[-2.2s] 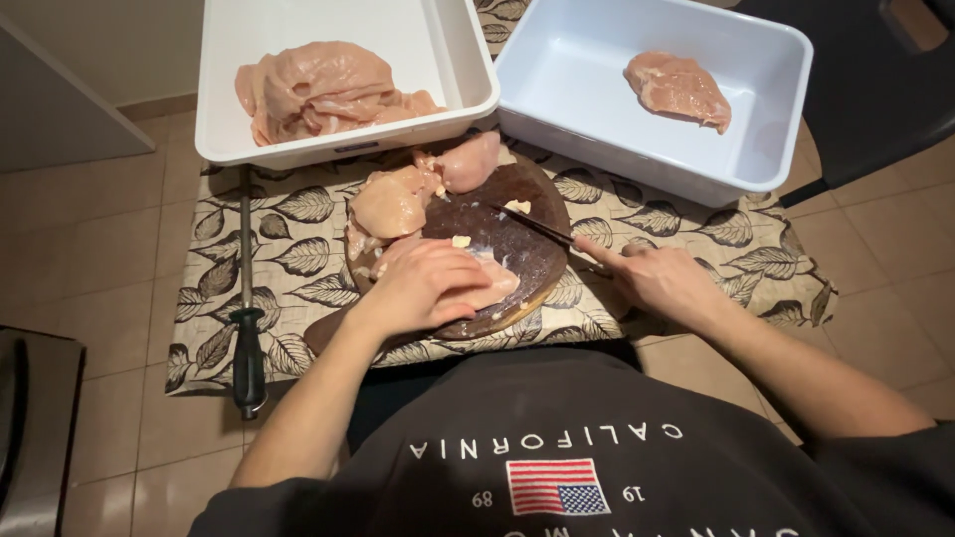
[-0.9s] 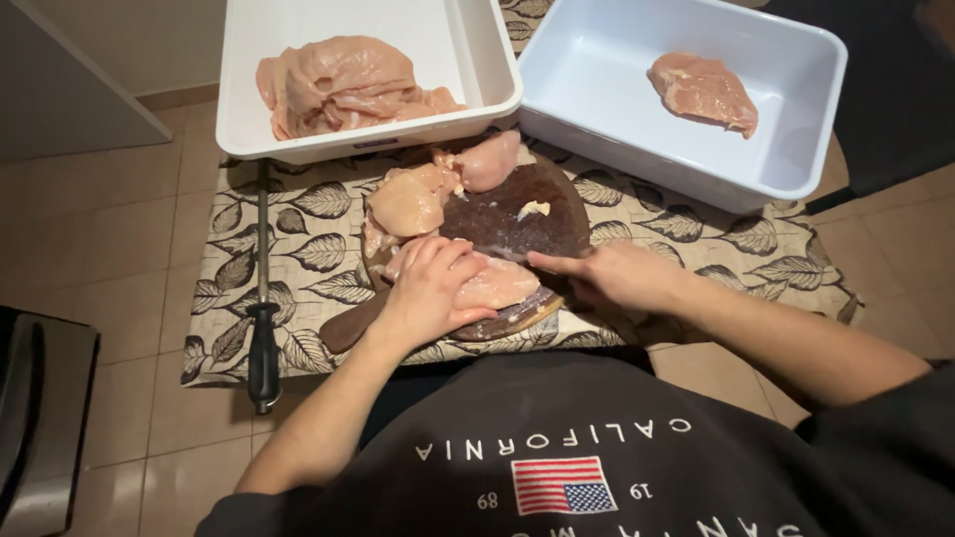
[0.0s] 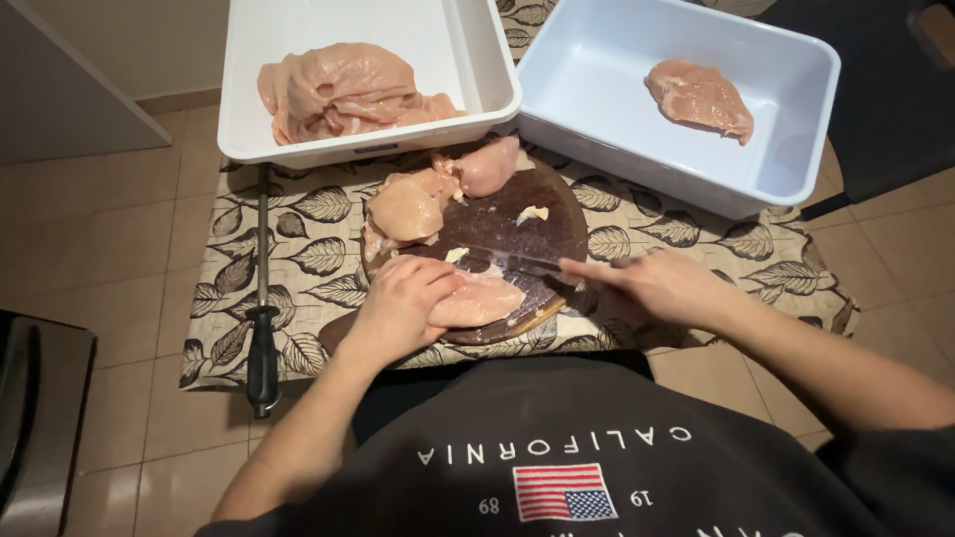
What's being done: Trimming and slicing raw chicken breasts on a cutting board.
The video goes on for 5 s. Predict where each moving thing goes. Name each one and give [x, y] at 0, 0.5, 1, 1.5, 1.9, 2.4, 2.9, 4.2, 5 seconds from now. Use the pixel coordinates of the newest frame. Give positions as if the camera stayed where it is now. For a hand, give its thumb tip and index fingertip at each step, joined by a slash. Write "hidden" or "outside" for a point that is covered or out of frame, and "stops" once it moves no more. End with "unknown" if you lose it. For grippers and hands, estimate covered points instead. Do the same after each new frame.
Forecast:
blue-handled knife: [575, 270] [550, 277] [547, 292] [580, 268] [549, 286] [611, 261] [632, 255] [649, 249] [633, 270]
long pink raw chicken breast: [464, 300] [462, 308] [451, 301] [409, 214] [458, 236] [473, 258] stops
left hand: [441, 329]/[459, 282] [434, 319]/[452, 291] [416, 310]/[442, 285] [408, 199]/[393, 194] [455, 226]/[460, 200] [489, 238]/[499, 216] [512, 173]/[504, 190] [561, 146]/[513, 199] [570, 134]/[540, 187]
right hand: [631, 280]/[566, 259] [587, 288]/[536, 267] [569, 301]/[519, 278] [631, 285]/[580, 252] [582, 296]/[523, 271] [651, 292]/[607, 246] [658, 308]/[629, 248] [663, 287]/[642, 230] [646, 299]/[622, 248]

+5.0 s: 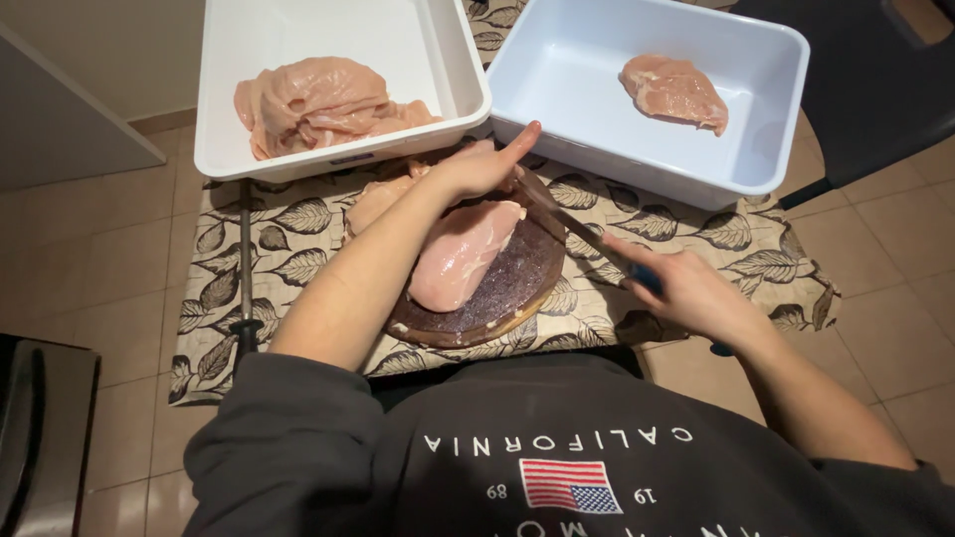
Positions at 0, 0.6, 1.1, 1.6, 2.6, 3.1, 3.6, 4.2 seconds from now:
blue-handled knife: [619, 261] [629, 257] [615, 256] [609, 246] [609, 271] [604, 221] [629, 256] [628, 272]
long pink raw chicken breast: [464, 254] [464, 254] [464, 254] [465, 256] [446, 247] [485, 212] [466, 259] [475, 254]
left hand: [547, 128]/[524, 182] [518, 125]/[505, 185] [554, 152]/[507, 188] [529, 174]/[504, 168] [467, 231]/[457, 196] [502, 232]/[496, 185] [403, 296]/[410, 291] [476, 253]/[466, 233]
right hand: [633, 289]/[608, 240] [637, 284]/[613, 236] [624, 286]/[599, 240] [626, 274]/[593, 235] [645, 297]/[605, 260] [623, 242]/[592, 210] [643, 280]/[618, 229] [643, 309]/[635, 264]

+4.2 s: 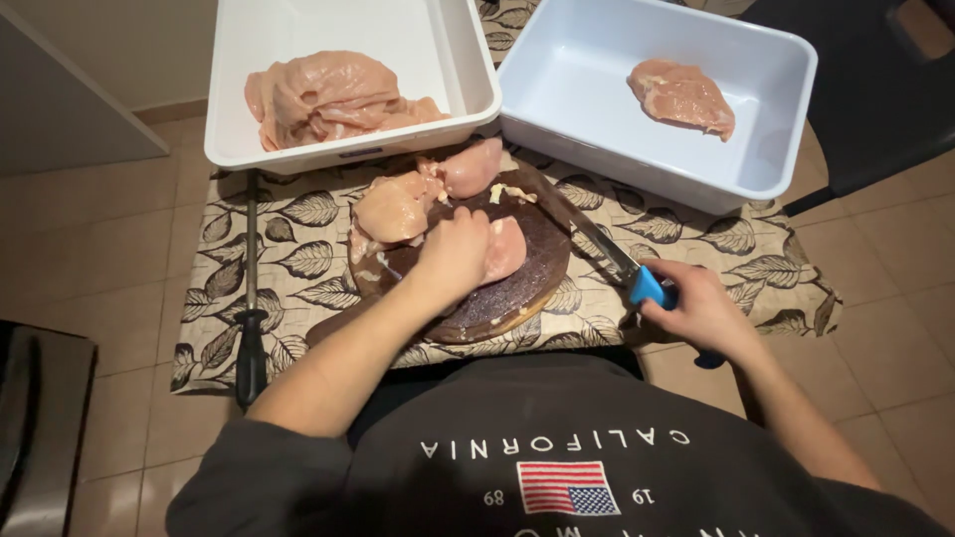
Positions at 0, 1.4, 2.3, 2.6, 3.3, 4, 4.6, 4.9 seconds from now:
blue-handled knife: [633, 274] [644, 301] [627, 311] [587, 290] [565, 283] [577, 292] [576, 292] [549, 293]
long pink raw chicken breast: [480, 252] [500, 251] [496, 256] [498, 261] stops
left hand: [481, 252]/[472, 231] [502, 261]/[509, 254] [507, 265]/[516, 233] [509, 272]/[517, 249] [514, 279]/[519, 255] [512, 287]/[516, 262] [515, 282]/[514, 257] [516, 278]/[518, 253]
right hand: [646, 312]/[639, 267] [673, 341]/[652, 284] [679, 320]/[628, 285] [648, 283]/[581, 270] [605, 292]/[565, 282] [609, 302]/[574, 292] [622, 301]/[573, 290] [603, 300]/[550, 293]

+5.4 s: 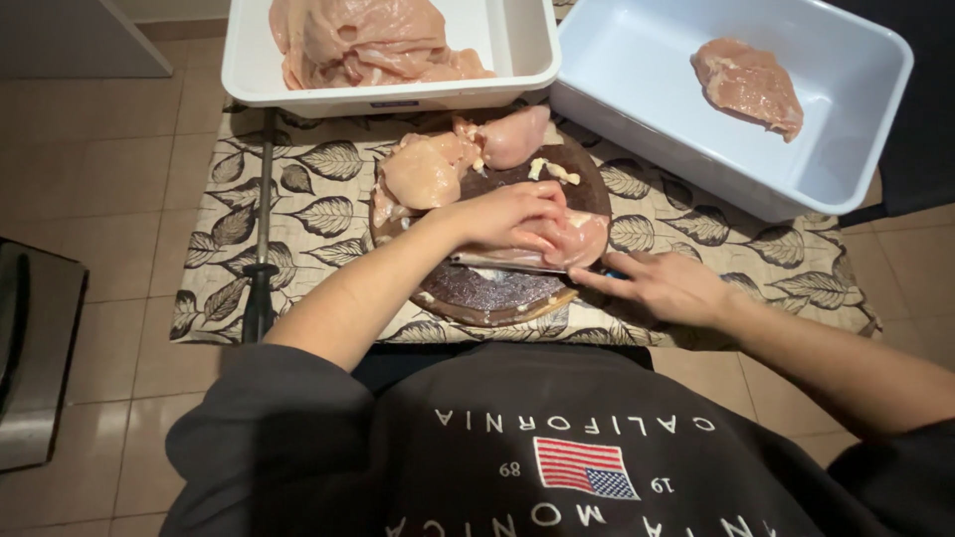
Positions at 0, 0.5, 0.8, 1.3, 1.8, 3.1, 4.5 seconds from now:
blue-handled knife: [582, 272] [605, 278] [592, 273] [596, 269] [610, 270] [584, 278] [640, 288]
left hand: [554, 255]/[556, 230] [554, 237]/[577, 192] [541, 258]/[565, 208] [532, 263]/[558, 206] [525, 259]/[559, 209] [529, 250]/[561, 200] [522, 294]/[530, 285]
right hand: [629, 289]/[581, 273] [622, 290]/[586, 270] [642, 287]/[592, 270] [654, 285]/[595, 268] [664, 294]/[609, 269] [643, 294]/[583, 277] [687, 319]/[645, 285]

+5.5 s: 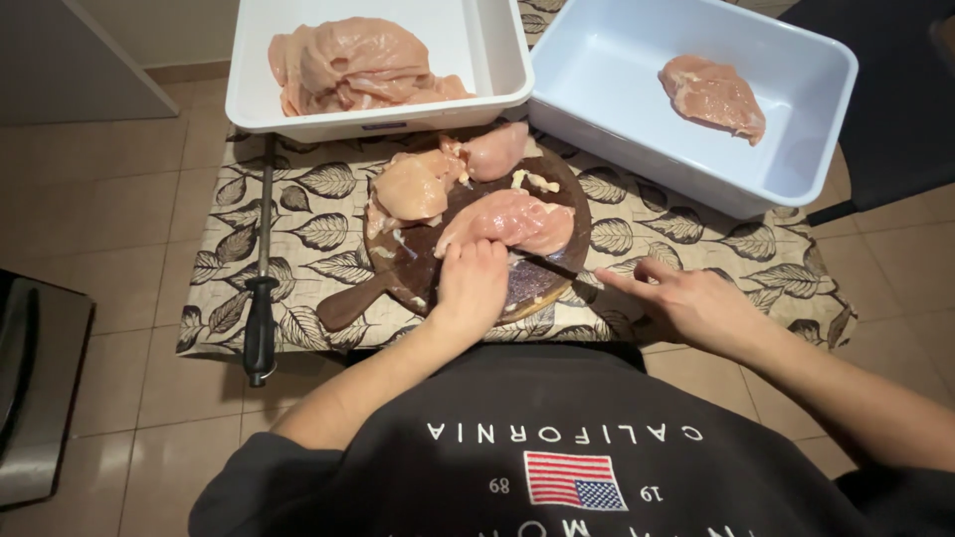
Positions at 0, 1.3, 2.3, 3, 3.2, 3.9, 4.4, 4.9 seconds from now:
blue-handled knife: [604, 286] [621, 295] [539, 305] [581, 296] [613, 301] [668, 281] [660, 289] [648, 292]
long pink raw chicken breast: [509, 225] [499, 233] [488, 248] [488, 248] [488, 248] [488, 248] [505, 238] [498, 238]
left hand: [504, 261]/[494, 261] [434, 282]/[427, 257] [427, 311]/[411, 320] [453, 202]/[442, 204] [523, 181]/[514, 182] [526, 209]/[512, 203] [512, 240]/[514, 220] [490, 220]/[500, 205]
right hand: [641, 315]/[601, 271] [663, 319]/[616, 288] [576, 327]/[538, 296] [627, 323]/[581, 291] [653, 335]/[614, 294] [680, 314]/[665, 263] [674, 327]/[659, 262] [666, 329]/[662, 284]

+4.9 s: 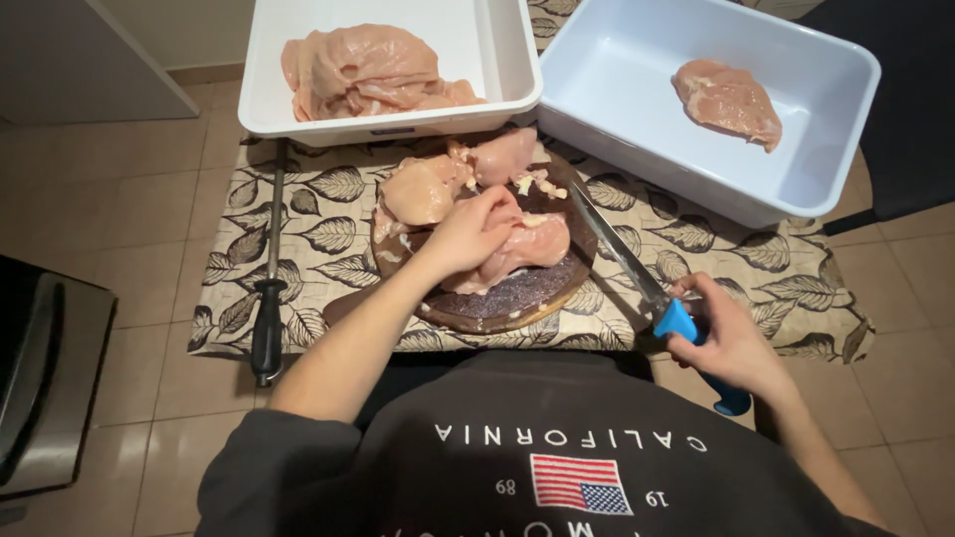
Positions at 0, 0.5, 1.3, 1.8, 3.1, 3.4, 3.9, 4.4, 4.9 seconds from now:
blue-handled knife: [661, 304] [646, 297] [645, 310] [650, 312] [550, 270] [612, 323] [571, 316] [548, 313] [552, 334]
long pink raw chicken breast: [507, 249] [520, 248] [520, 247] [526, 255] [534, 235] [538, 235] [537, 234] [540, 239] [534, 231]
left hand: [500, 229]/[510, 214] [544, 235]/[536, 218] [526, 238]/[539, 198] [547, 260]/[570, 216] [545, 250]/[565, 214] [544, 250]/[565, 216] [544, 255]/[564, 214] [551, 259]/[577, 217] [542, 246]/[568, 205]
right hand: [680, 342]/[676, 296] [672, 326]/[663, 286] [684, 350]/[673, 313] [698, 343]/[686, 311] [588, 297]/[575, 270] [657, 352]/[640, 323] [610, 337]/[594, 312] [587, 336]/[573, 313] [591, 365]/[579, 336]

